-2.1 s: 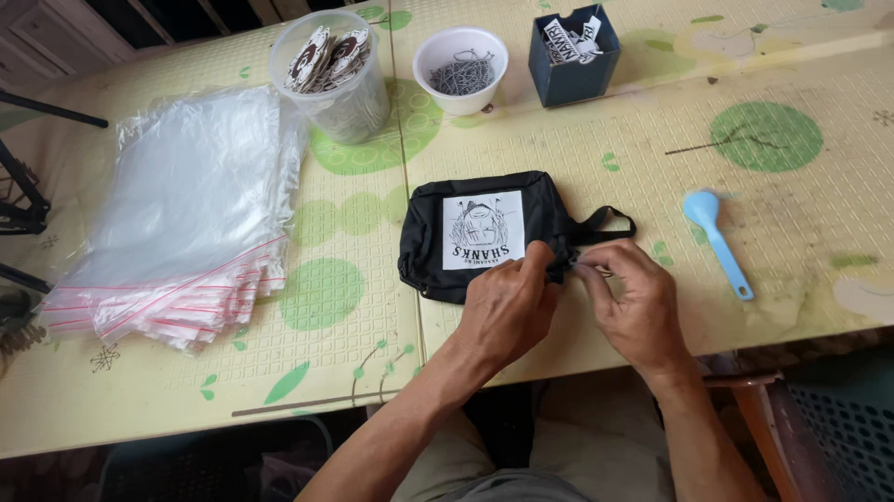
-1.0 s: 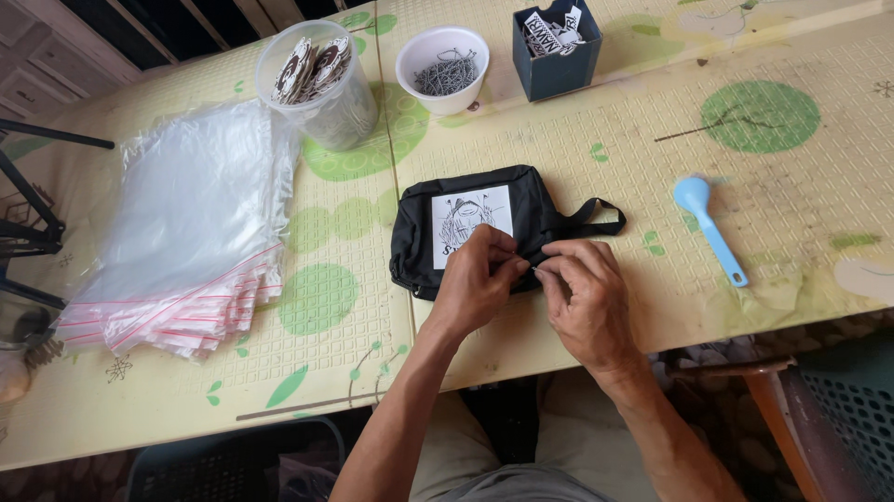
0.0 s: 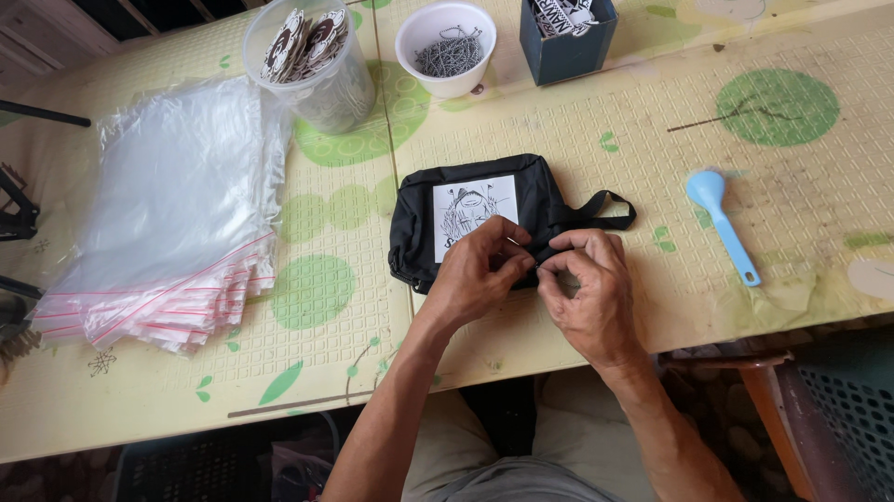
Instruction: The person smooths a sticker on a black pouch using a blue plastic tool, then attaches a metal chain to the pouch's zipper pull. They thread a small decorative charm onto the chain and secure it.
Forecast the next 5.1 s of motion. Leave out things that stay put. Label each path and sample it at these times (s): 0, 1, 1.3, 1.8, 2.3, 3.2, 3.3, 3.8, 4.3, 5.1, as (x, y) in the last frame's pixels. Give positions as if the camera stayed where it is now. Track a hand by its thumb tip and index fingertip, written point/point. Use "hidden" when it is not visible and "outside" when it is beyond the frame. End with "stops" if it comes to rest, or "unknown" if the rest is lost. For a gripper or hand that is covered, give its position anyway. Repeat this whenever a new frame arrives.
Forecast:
left hand: (527, 267)/(529, 246) (527, 273)/(530, 248) (529, 274)/(531, 249) (531, 279)/(538, 262) (537, 267)/(536, 266) (534, 283)/(528, 260) (538, 282)/(530, 260) (530, 272)/(527, 241) stops

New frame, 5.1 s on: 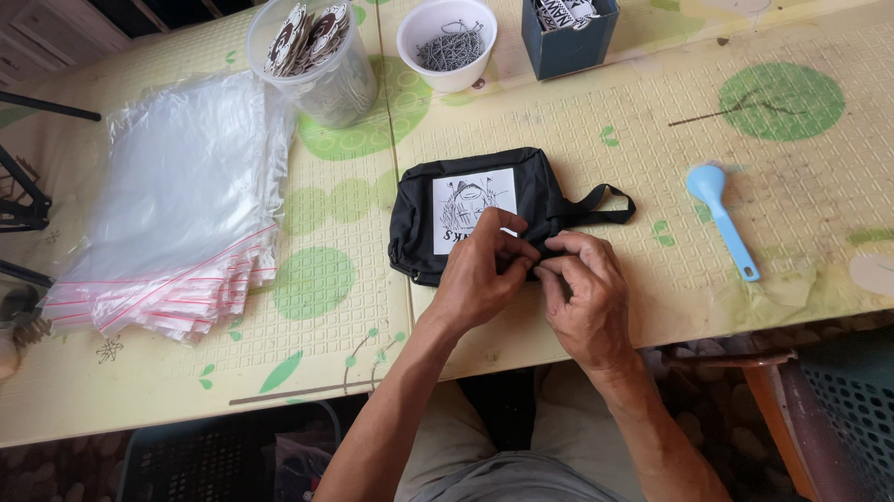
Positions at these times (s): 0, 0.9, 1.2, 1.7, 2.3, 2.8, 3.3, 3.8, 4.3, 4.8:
thin metal ball chain: (536, 262) (537, 258) (536, 260) (528, 254) (525, 253) (528, 255) (534, 259) (522, 249) (522, 248) (528, 245)
left hand: (525, 265)/(524, 230) (518, 258)/(510, 225) (515, 258)/(509, 225) (514, 250)/(503, 223) (514, 248)/(515, 234) (513, 245)/(517, 235) (512, 247)/(517, 237) (513, 248)/(518, 239) (510, 240)/(516, 236) (521, 237)/(516, 234)
right hand: (541, 261)/(544, 272) (538, 257)/(534, 254) (530, 257)/(529, 253) (531, 254)/(526, 254) (526, 252)/(526, 254) (526, 252)/(524, 249) (528, 265)/(530, 247) (528, 252)/(521, 248) (529, 246)/(526, 249) (531, 247)/(528, 248)

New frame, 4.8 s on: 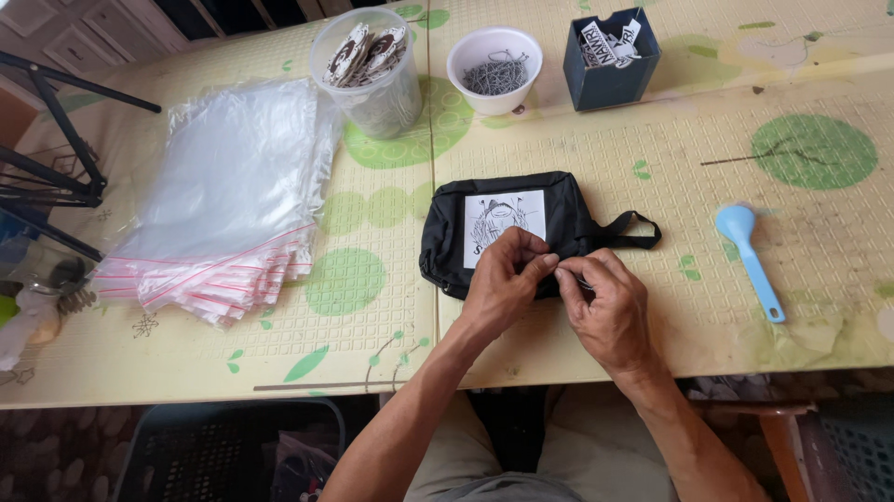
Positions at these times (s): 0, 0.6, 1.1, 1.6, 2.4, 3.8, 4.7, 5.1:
brown and white cartoon charm: hidden hidden (344, 42) (321, 17) (503, 237) (555, 267) (558, 268) (566, 277)
left hand: (553, 257)/(547, 254) (461, 147)/(447, 143) (335, 71)/(332, 55) (310, 38)/(297, 28) (510, 251)/(497, 248) (538, 279)/(552, 265) (558, 262)/(558, 241) (558, 268)/(561, 263)

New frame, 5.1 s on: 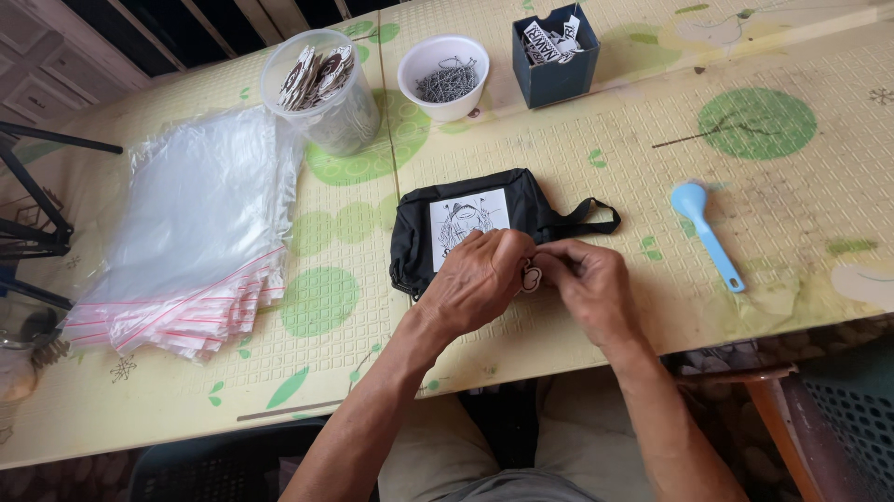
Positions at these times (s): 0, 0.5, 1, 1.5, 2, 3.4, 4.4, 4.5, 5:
thin metal ball chain: (536, 255) (537, 263) (527, 266) (544, 274) (527, 257) (539, 278) (529, 263) (530, 261) (547, 270)
brown and white cartoon charm: (528, 271) (510, 239) (517, 255) (518, 258) stops
left hand: (520, 263)/(521, 257) (526, 262)/(525, 263) (523, 281)/(527, 266) (524, 278)/(531, 267) (524, 277)/(531, 267) stops
right hand: (536, 256)/(528, 253) (530, 265)/(529, 264) (531, 264)/(530, 269) (554, 255)/(547, 259) (529, 258)/(526, 254) (553, 271)/(538, 268) (534, 265)/(537, 249) (534, 264)/(538, 249) (566, 253)/(563, 247)

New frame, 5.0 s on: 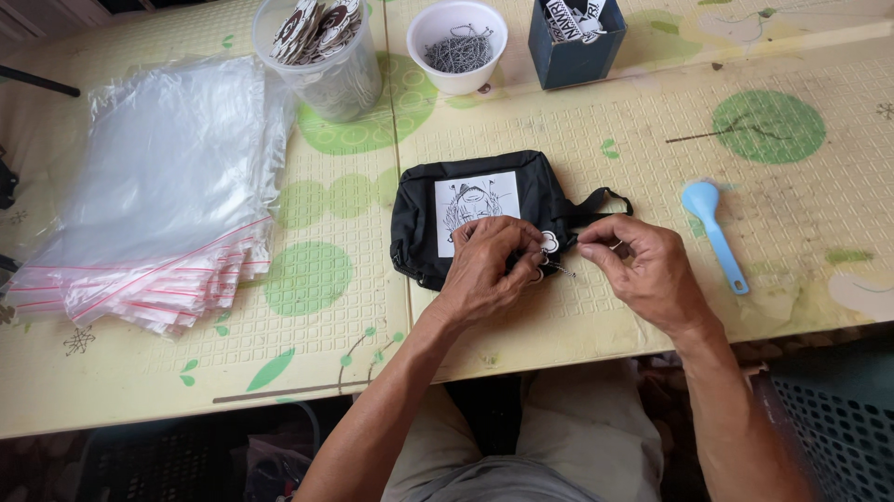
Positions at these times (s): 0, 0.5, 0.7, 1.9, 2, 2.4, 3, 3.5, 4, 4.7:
left hand: (539, 261)/(536, 260) (541, 261)/(539, 258) (543, 262)/(542, 260) (553, 263)/(551, 263) (553, 262)/(551, 263) (554, 259)/(554, 256) (552, 258)/(565, 251) (554, 258)/(558, 254) stops
right hand: (583, 246)/(580, 238) (568, 258)/(569, 250) (565, 263)/(568, 253) (574, 259)/(569, 254) (573, 259)/(570, 250) (567, 267)/(593, 248) (569, 263)/(595, 247) (563, 261)/(591, 248) (564, 261)/(577, 249) (590, 249)/(587, 246)

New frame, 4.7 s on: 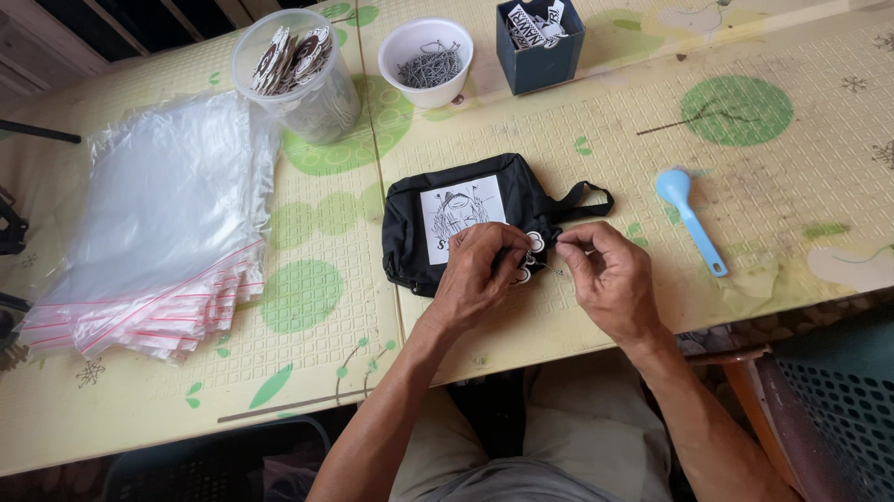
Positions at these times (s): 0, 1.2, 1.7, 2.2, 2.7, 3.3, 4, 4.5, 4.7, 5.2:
thin metal ball chain: (542, 252) (535, 258) (529, 257) (534, 248) (532, 253) (541, 257) (541, 288) (533, 291) (541, 285) (543, 270)
brown and white cartoon charm: (528, 251) (527, 249) (527, 248) (523, 226) (528, 224) (525, 230) (526, 234) (527, 231) stops
right hand: (560, 243)/(557, 240) (559, 253)/(559, 260) (534, 255)/(527, 253) (538, 250)/(535, 250) (539, 252)/(534, 253) (544, 261)/(547, 250) (572, 254)/(554, 252) (546, 268)/(537, 280) (542, 267)/(536, 273) (550, 255)/(544, 264)

